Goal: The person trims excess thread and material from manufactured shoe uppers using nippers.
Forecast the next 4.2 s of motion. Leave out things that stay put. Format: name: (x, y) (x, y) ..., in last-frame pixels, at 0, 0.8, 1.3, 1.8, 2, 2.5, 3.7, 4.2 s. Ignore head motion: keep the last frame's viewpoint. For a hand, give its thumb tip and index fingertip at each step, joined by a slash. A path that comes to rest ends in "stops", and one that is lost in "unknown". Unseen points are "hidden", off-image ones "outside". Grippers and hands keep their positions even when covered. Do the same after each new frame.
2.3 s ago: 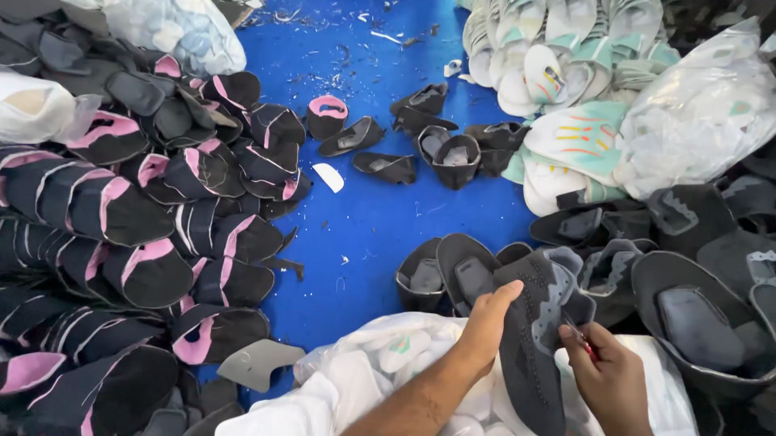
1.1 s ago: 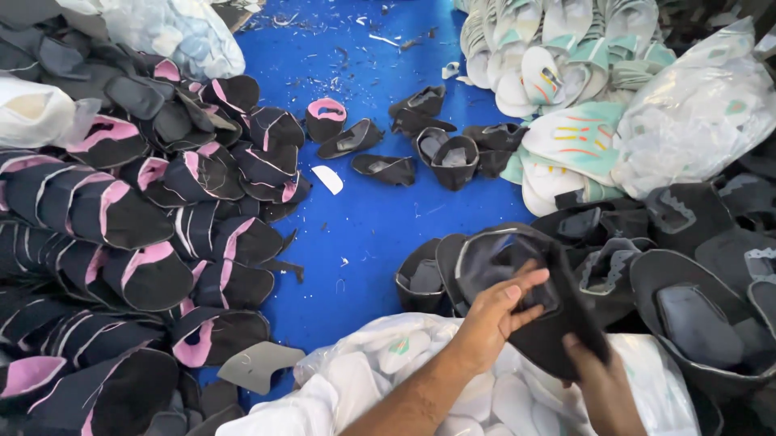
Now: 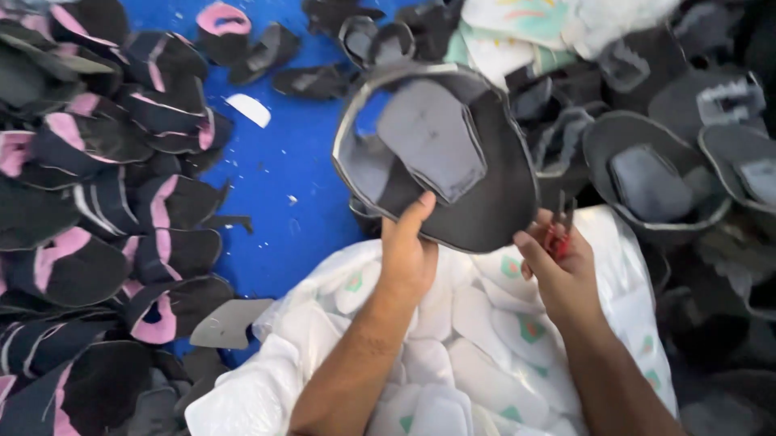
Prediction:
red-handled thread nippers: (559, 233) (526, 235) (516, 245) (529, 251) (508, 249) (511, 252) hidden (524, 267)
black and grey shoe upper: (436, 157) (451, 174) (448, 176) (439, 179) (443, 177) (479, 180) (434, 204) (476, 217)
left hand: (428, 201)/(416, 168) (456, 219)/(442, 192) (451, 220)/(444, 197) (440, 219)/(435, 191) (449, 230)/(442, 201) (478, 252)/(481, 233) (405, 195)/(403, 177) (448, 237)/(457, 230)
right hand: (523, 237)/(531, 221) (515, 246)/(530, 240) (504, 256)/(519, 247) (519, 259)/(522, 267) (494, 261)/(504, 258) (502, 266)/(513, 278) (533, 262)/(527, 248) (499, 270)/(509, 250)

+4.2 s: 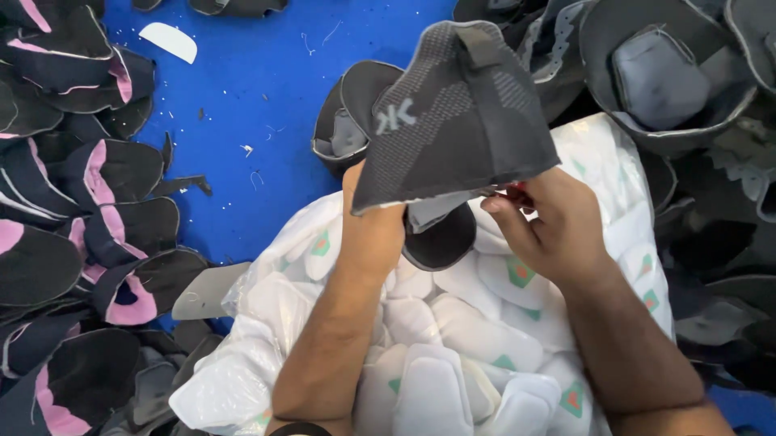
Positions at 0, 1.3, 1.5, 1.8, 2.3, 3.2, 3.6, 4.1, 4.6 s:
red-handled thread nippers: (514, 193) (503, 175) (503, 173) (505, 175) (508, 182) (490, 194) (530, 181) (501, 170) hidden
black and grey shoe upper: (451, 139) (448, 159) (450, 160) (454, 160) (470, 175) (450, 167) (446, 168) (448, 167) (576, 134)
left hand: (419, 170)/(430, 158) (416, 137)/(412, 106) (421, 142)/(421, 113) (417, 146)/(427, 142) (444, 171)/(447, 161) (417, 154)/(423, 148) (408, 152)/(416, 148) (411, 147)/(420, 129) (440, 267)/(493, 129)
right hand: (485, 200)/(496, 174) (482, 191)/(508, 174) (482, 189)/(511, 172) (483, 189)/(514, 182) (485, 198)/(511, 182) (472, 214)/(507, 207) (519, 199)/(538, 213) (514, 187)/(507, 189) (499, 281)/(512, 165)

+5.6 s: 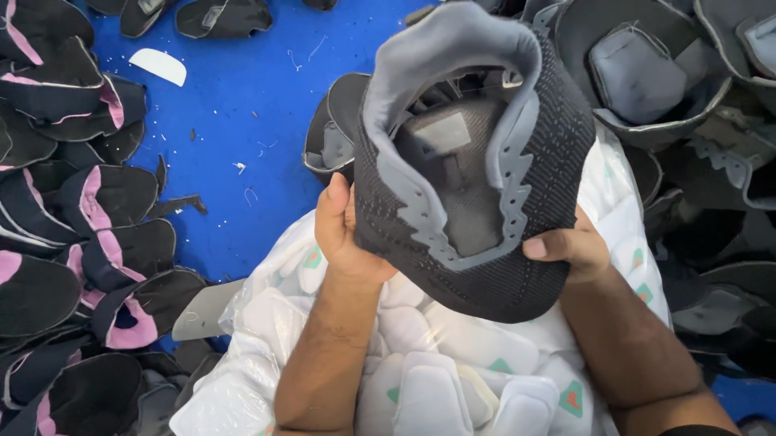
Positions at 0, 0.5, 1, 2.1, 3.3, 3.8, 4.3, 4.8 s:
red-handled thread nippers: hidden (553, 130) (525, 218) (578, 143) (650, 124) (430, 42) (424, 77) (445, 40)
black and grey shoe upper: (470, 163) (440, 139) (444, 138) (456, 148) outside stops
black and grey shoe upper: (327, 143) (327, 143) (327, 143) (327, 143) (327, 143) (327, 143) (327, 143) (324, 116)
black and grey shoe upper: (347, 99) (347, 99) (347, 99) (347, 99) (347, 99) (347, 99) (388, 107) (391, 77)
left hand: (332, 180)/(386, 161) (410, 171)/(398, 125) (443, 185)/(437, 162) (398, 171)/(408, 135) (381, 130)/(367, 123) (364, 139)/(349, 131) (327, 147)/(319, 140) (323, 145)/(314, 142)
right hand: (541, 250)/(496, 180) (563, 158)/(503, 134) (478, 209)/(485, 188) (542, 149)/(514, 129) (684, 106)/(634, 118) (415, 59)/(402, 68) (427, 105)/(435, 91) (437, 56)/(433, 53)

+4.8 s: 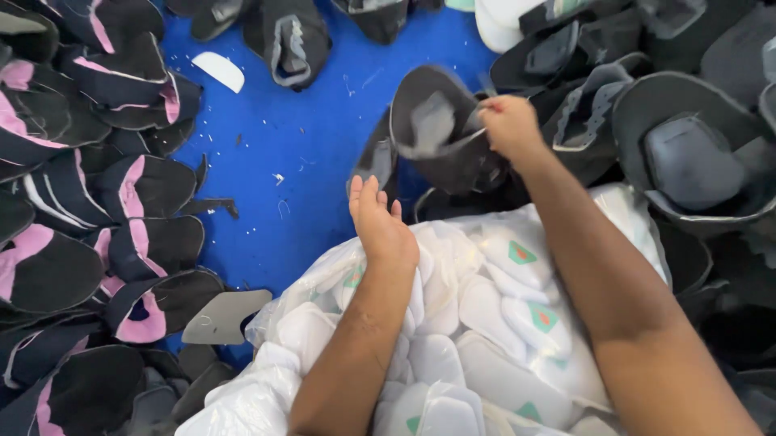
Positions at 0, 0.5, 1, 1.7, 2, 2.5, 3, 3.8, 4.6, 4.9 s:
red-handled thread nippers: (490, 99) (683, 155) (609, 109) (489, 184) (558, 171) (637, 143) (459, 183) (455, 201) (473, 207) (511, 192)
black and grey shoe upper: (377, 155) (440, 25) (331, 161) (257, 145) (307, 152) (449, 139) (373, 136) (340, 137) (362, 140) (383, 146)
black and grey shoe upper: (443, 128) (547, 215) (468, 154) (439, 117) (425, 143) (485, 147) (576, 152) stops
left hand: (369, 181)/(357, 175) (378, 148)/(448, 139) (349, 160)/(375, 132) (296, 191)/(303, 122) (327, 159)/(351, 116) (432, 169)/(461, 152) (372, 172)/(394, 139) (368, 178)/(393, 148) (416, 188)/(416, 159) (436, 199)/(444, 171)
right hand: (481, 112)/(477, 108) (649, 166)/(637, 142) (581, 117)/(570, 108) (496, 200)/(497, 174) (545, 194)/(531, 185) (612, 127)/(576, 147) (472, 187)/(486, 187) (466, 205)/(477, 205) (476, 215)/(460, 205) (482, 203)/(470, 185)

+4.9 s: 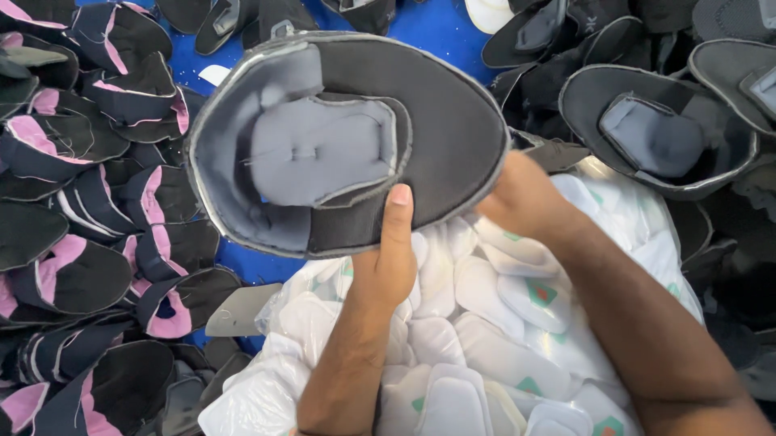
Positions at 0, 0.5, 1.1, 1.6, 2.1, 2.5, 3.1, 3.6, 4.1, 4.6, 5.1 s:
red-handled thread nippers: (481, 180) (549, 143) (488, 161) (489, 176) (474, 174) (467, 184) (650, 116) (537, 167) (497, 190) (459, 173) (467, 174)
black and grey shoe upper: (346, 145) (407, 131) (376, 125) (411, 139) (389, 124) (398, 125) (379, 115) (460, 168) (434, 191) (403, 171) (416, 174)
left hand: (398, 192)/(408, 164) (407, 204)/(411, 159) (387, 171)/(385, 173) (394, 181)/(383, 181) (403, 173)/(394, 185) (396, 184)/(391, 167) (390, 182)/(383, 164) (410, 210)/(414, 137) (398, 169)/(395, 137) (373, 165)/(360, 140) (385, 168)/(379, 143)
right hand: (452, 193)/(440, 176) (506, 158)/(498, 136) (474, 183)/(497, 160) (484, 196)/(502, 188) (460, 194)/(484, 168) (454, 206)/(486, 192) (641, 136)/(593, 140) (496, 154)/(497, 169) (468, 193)/(515, 198) (450, 195)/(474, 175) (454, 190)/(475, 180)

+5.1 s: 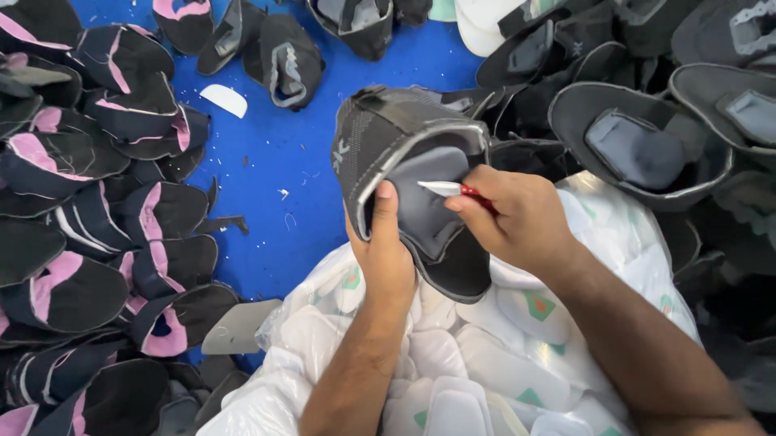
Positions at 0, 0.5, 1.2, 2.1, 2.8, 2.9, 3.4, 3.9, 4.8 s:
red-handled thread nippers: (463, 191) (473, 186) (466, 193) (462, 199) (470, 194) (466, 195) (465, 194) (570, 159) (523, 181)
black and grey shoe upper: (415, 191) (417, 196) (426, 194) (419, 192) (416, 190) (417, 188) (421, 193) (446, 142) (342, 137)
left hand: (386, 185)/(380, 162) (382, 183)/(381, 157) (396, 183)/(390, 159) (381, 181)/(377, 155) (377, 181)/(373, 154) (386, 181)/(378, 156) (381, 179)/(376, 153) (383, 174)/(417, 156) (406, 205)/(359, 143)
right hand: (451, 206)/(471, 197) (459, 204)/(486, 176) (450, 212)/(478, 193) (447, 217)/(480, 199) (456, 215)/(483, 193) (454, 217)/(482, 198) (455, 212)/(480, 206) (495, 178)/(510, 169) (519, 189)/(489, 161)

